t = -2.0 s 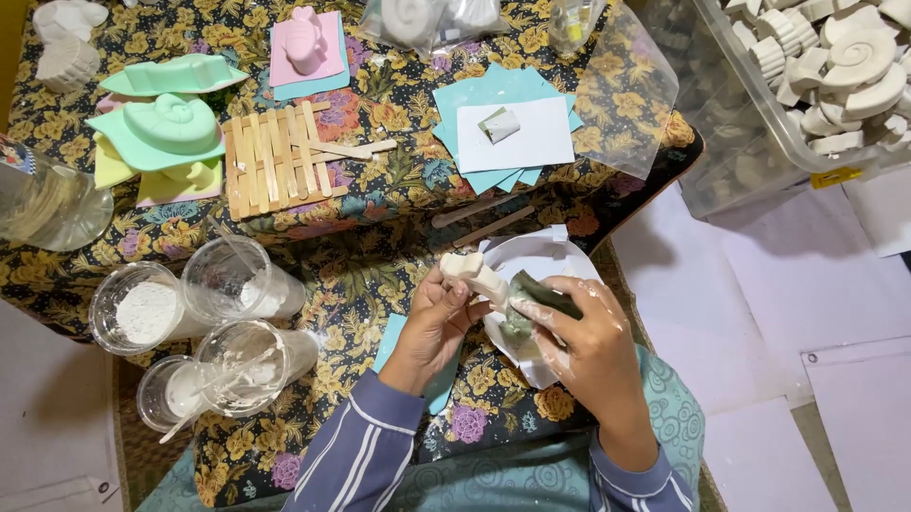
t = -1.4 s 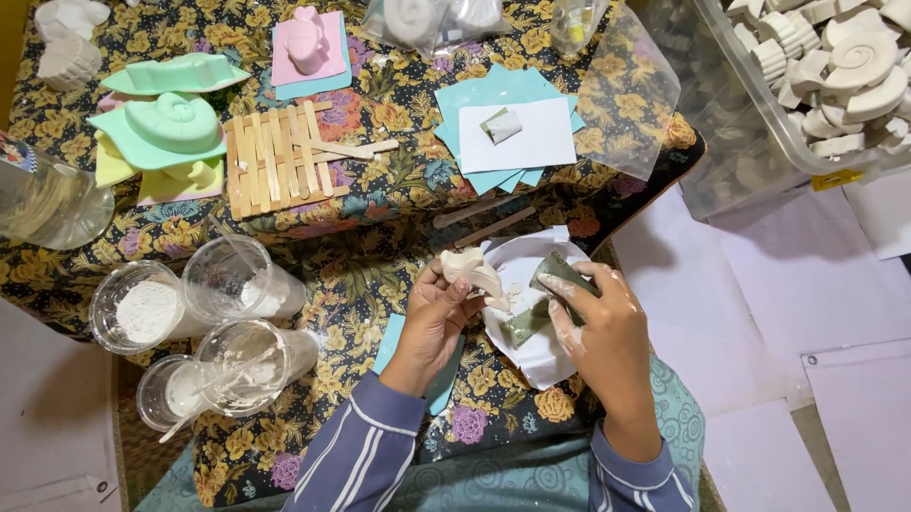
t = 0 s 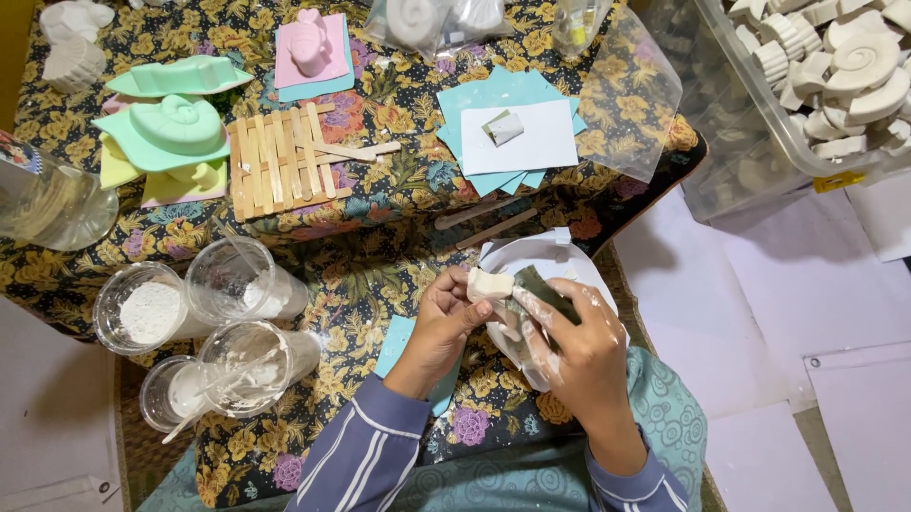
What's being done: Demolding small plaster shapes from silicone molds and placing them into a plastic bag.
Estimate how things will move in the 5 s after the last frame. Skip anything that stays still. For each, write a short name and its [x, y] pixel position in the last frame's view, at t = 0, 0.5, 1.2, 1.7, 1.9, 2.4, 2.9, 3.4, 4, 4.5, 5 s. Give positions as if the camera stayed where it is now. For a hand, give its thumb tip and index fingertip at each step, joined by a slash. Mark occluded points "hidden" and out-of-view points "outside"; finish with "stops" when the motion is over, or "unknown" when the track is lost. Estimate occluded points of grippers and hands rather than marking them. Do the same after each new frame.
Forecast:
white plaster shape: [494, 292] [490, 295] [473, 286] [477, 291] [480, 295] [479, 297] [476, 289] [476, 296] [478, 295] [485, 303] [484, 300]
large dark green sandpaper piece: [542, 293] [552, 282] [527, 303] [532, 305] [531, 305] [539, 312] [540, 313] [538, 313] [542, 314] [550, 298] [539, 305]
left hand: [486, 300]/[473, 288] [480, 297]/[475, 285] [458, 285]/[467, 263] [467, 294]/[477, 270] [472, 306]/[473, 272] [464, 301]/[471, 273] [468, 299]/[467, 272] [467, 303]/[468, 275] [471, 305]/[468, 282] [469, 305]/[469, 276] [467, 297]/[474, 274]
right hand: [531, 312]/[531, 304] [548, 296]/[546, 282] [514, 327]/[514, 313] [525, 329]/[517, 312] [535, 330]/[518, 306] [543, 335]/[526, 307] [536, 347]/[508, 316] [535, 350]/[506, 302] [536, 352]/[508, 305] [547, 329]/[518, 280] [532, 324]/[524, 296]

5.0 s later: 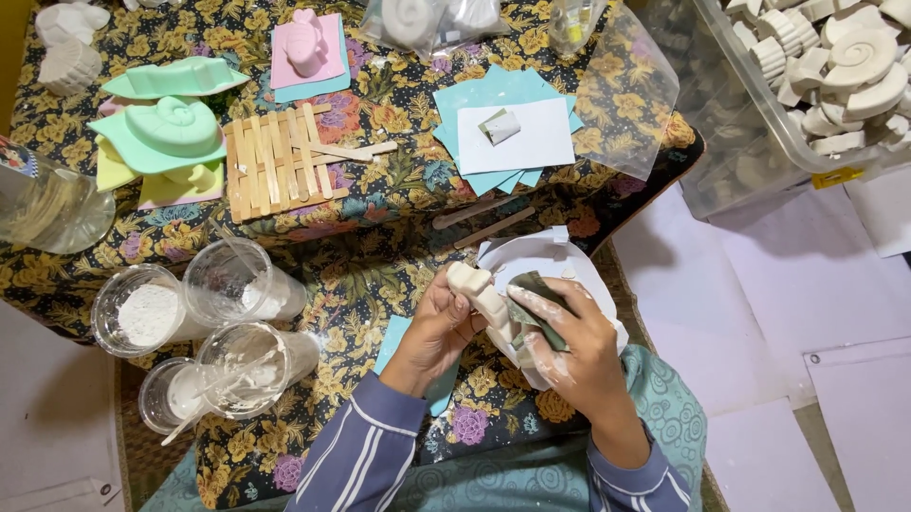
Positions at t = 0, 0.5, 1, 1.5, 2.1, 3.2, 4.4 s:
white plaster shape: [483, 299] [485, 304] [486, 300] [482, 302] [484, 300] [474, 296] [466, 290]
left hand: [465, 295]/[472, 272] [466, 305]/[466, 280] [471, 302]/[465, 283] [463, 301]/[458, 281] [475, 311]/[467, 281] [457, 298]/[461, 267] [449, 288]/[462, 257]
right hand: [529, 322]/[521, 294] [537, 336]/[515, 313] [538, 328]/[516, 306] [534, 326]/[514, 303] [539, 327]/[521, 305] [527, 330]/[504, 291] [528, 351]/[498, 310]

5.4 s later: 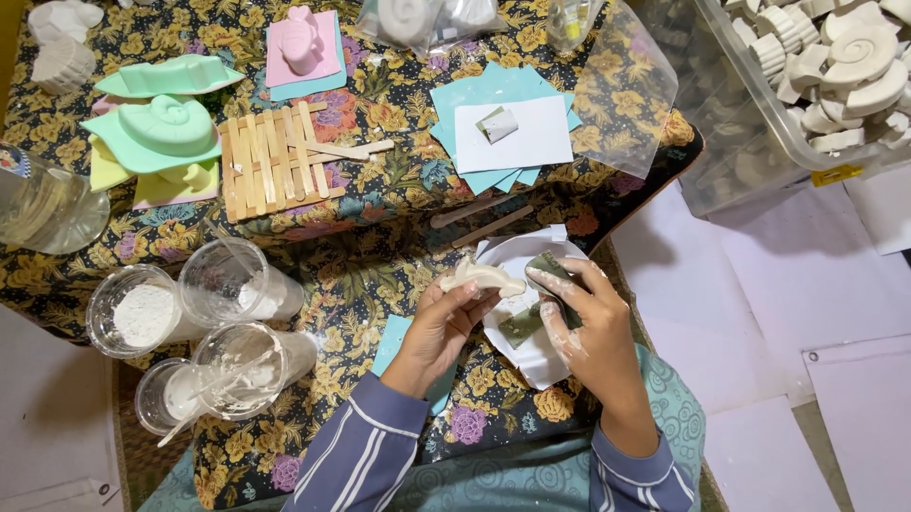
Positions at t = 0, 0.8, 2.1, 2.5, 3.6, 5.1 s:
white plaster shape: [481, 279] [476, 289] [475, 291] [476, 288] [481, 308] [481, 308]
large dark green sandpaper piece: [555, 282] [551, 298] [551, 300] [558, 299] [553, 300] [549, 308]
left hand: [473, 289]/[474, 272] [474, 304]/[462, 279] [469, 305]/[463, 283] [457, 299]/[458, 277] [483, 331]/[474, 292] [473, 327]/[469, 285]
right hand: [551, 299]/[536, 270] [547, 321]/[528, 296] [543, 321]/[536, 315] [549, 314]/[544, 307] [558, 320]/[532, 312] [564, 331]/[531, 307]

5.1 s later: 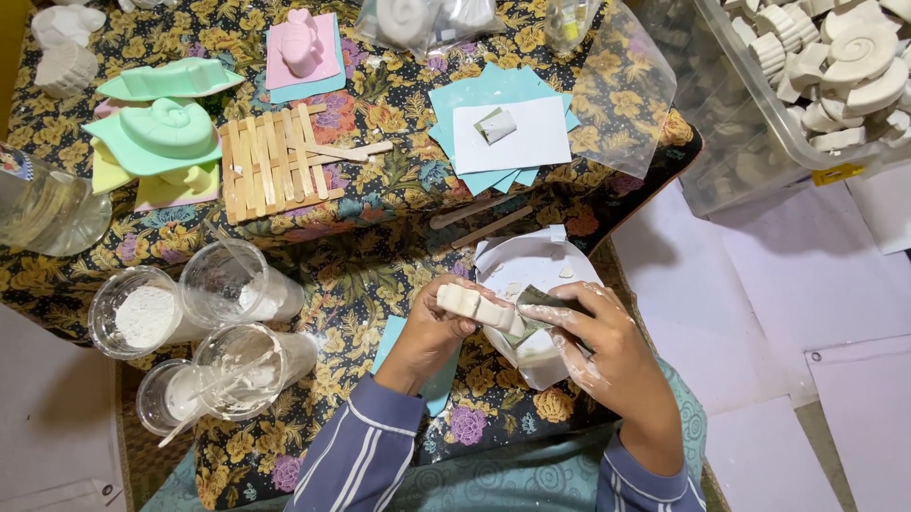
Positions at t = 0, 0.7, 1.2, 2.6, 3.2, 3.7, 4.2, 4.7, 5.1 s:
white plaster shape: [480, 309] [478, 305] [481, 312] [499, 311] [493, 314] [493, 314] [492, 311] [494, 308] [487, 299]
large dark green sandpaper piece: [547, 307] [549, 310] [549, 310] [549, 310] [580, 283] [536, 282] [527, 284] [526, 281] [519, 287]
left hand: [472, 327]/[468, 286] [465, 316]/[464, 286] [468, 321]/[468, 291] [491, 303]/[503, 305] [485, 298]/[501, 282] [482, 306]/[504, 292] [479, 299]/[497, 288] [476, 297]/[492, 286] [468, 292]/[479, 281]
right hand: [563, 331]/[529, 307] [523, 326]/[524, 313] [525, 326]/[524, 318] [532, 309]/[538, 261] [575, 297]/[564, 270] [525, 302]/[523, 276] [524, 303]/[518, 281] [523, 304]/[517, 282] [504, 311]/[507, 283]

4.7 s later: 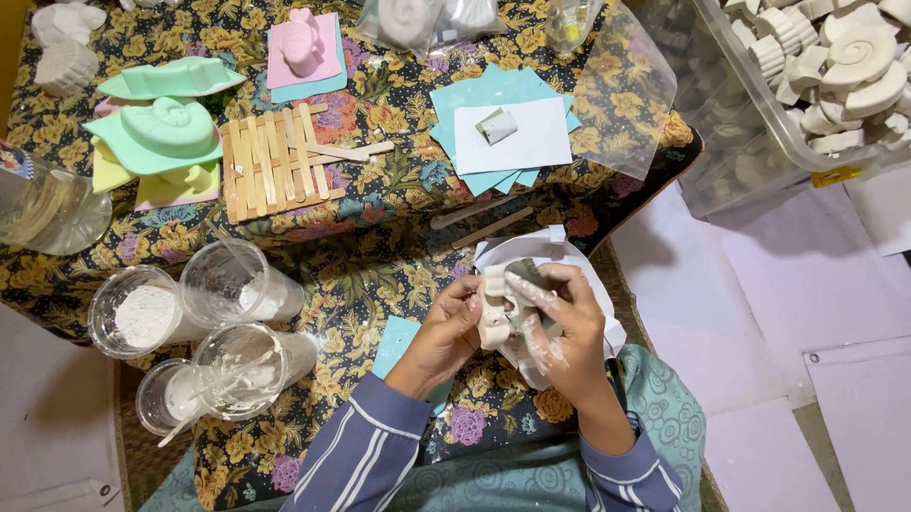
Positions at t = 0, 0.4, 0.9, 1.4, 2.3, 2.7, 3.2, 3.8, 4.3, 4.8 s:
white plaster shape: [494, 309] [487, 299] [491, 300] [499, 312] [506, 332] [489, 291] [502, 294] [497, 291] [495, 292] [509, 331]
large dark green sandpaper piece: [527, 282] [520, 287] [524, 287] [536, 284] [524, 292] [531, 311] stops
left hand: [476, 297]/[492, 286] [468, 292]/[479, 281] [475, 295]/[485, 282] [484, 301]/[503, 292] [494, 320]/[502, 305] [480, 291]/[481, 268] [486, 300]/[480, 264] [490, 305]/[488, 269] [491, 307]/[491, 278] [495, 332]/[500, 262]
right hand: [523, 304]/[517, 282] [504, 311]/[507, 283] [512, 309]/[510, 284] [532, 293]/[522, 267] [537, 282]/[531, 278] [500, 335]/[535, 245] [518, 313]/[519, 278] [577, 276]/[576, 245] [577, 368]/[554, 249] [629, 388]/[548, 274]

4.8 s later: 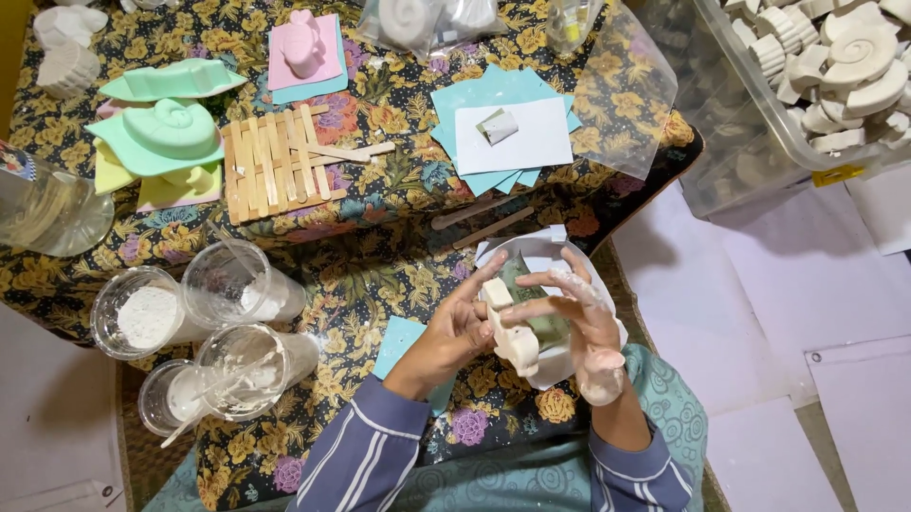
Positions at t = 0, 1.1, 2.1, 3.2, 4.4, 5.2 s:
white plaster shape: [510, 330] [497, 295] [501, 326] [478, 277] [498, 302] [583, 291]
left hand: [496, 331]/[500, 262] [492, 307]/[493, 278] [483, 328]/[511, 271] [461, 290]/[469, 267] [448, 282]/[476, 278] [595, 141]/[609, 117]
right hand: [630, 385]/[548, 273] [584, 336]/[508, 280] [576, 349]/[537, 245] [529, 341]/[509, 264] [508, 332]/[512, 287] [583, 299]/[575, 272]

